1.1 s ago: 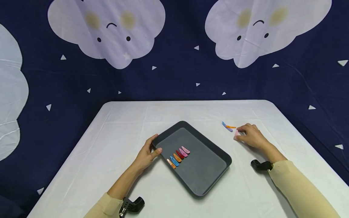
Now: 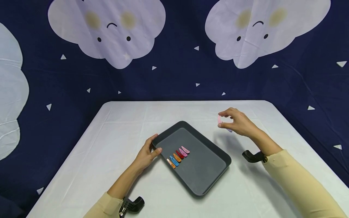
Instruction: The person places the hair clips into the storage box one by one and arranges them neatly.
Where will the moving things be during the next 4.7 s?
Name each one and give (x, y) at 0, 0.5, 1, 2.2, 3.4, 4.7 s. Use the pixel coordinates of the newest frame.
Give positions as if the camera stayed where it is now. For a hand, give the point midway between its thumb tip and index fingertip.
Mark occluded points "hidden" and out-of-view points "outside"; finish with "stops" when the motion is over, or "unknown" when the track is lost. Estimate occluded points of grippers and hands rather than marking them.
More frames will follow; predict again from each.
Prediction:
light pink hair clip: (219, 120) (208, 121) (196, 128) (189, 144) (188, 148) (188, 148)
right hand: (219, 120) (207, 122) (196, 129) (188, 145) (188, 149) (188, 146)

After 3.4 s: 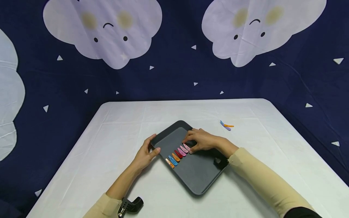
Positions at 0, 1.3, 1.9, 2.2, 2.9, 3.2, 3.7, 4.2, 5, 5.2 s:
right hand: (186, 149) (187, 145) (199, 129) (209, 123) (228, 121) (231, 125) (232, 128) (229, 126) stops

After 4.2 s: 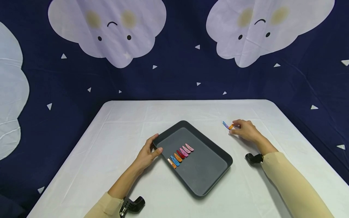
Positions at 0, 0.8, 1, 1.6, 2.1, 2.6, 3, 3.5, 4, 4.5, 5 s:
orange hair clip: (231, 127) (231, 127) (231, 127) (232, 125) (230, 122) (222, 120) (212, 121) (200, 127) (194, 135) (194, 140) (192, 144)
right hand: (232, 127) (232, 125) (232, 126) (232, 126) (231, 122) (222, 120) (211, 122) (199, 127) (194, 135) (193, 140) (191, 145)

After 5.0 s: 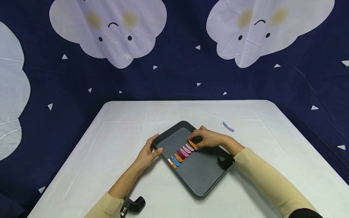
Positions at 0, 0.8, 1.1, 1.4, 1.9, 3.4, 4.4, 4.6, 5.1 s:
right hand: (191, 145) (191, 147) (191, 147) (191, 147) (191, 145) (225, 122) (237, 125) (237, 125) (234, 126)

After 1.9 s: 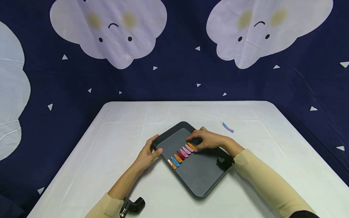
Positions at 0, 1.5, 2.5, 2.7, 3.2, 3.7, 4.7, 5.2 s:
right hand: (191, 145) (224, 123) (236, 126) (237, 126) (234, 127) (231, 129) stops

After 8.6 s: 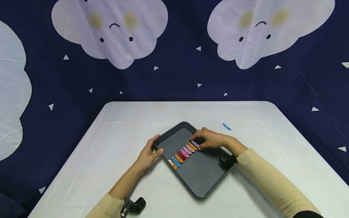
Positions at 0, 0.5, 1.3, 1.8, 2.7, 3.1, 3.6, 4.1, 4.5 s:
right hand: (194, 145) (194, 146) (194, 146) (195, 145) (196, 144) (196, 143) (196, 141) (208, 128) (223, 123)

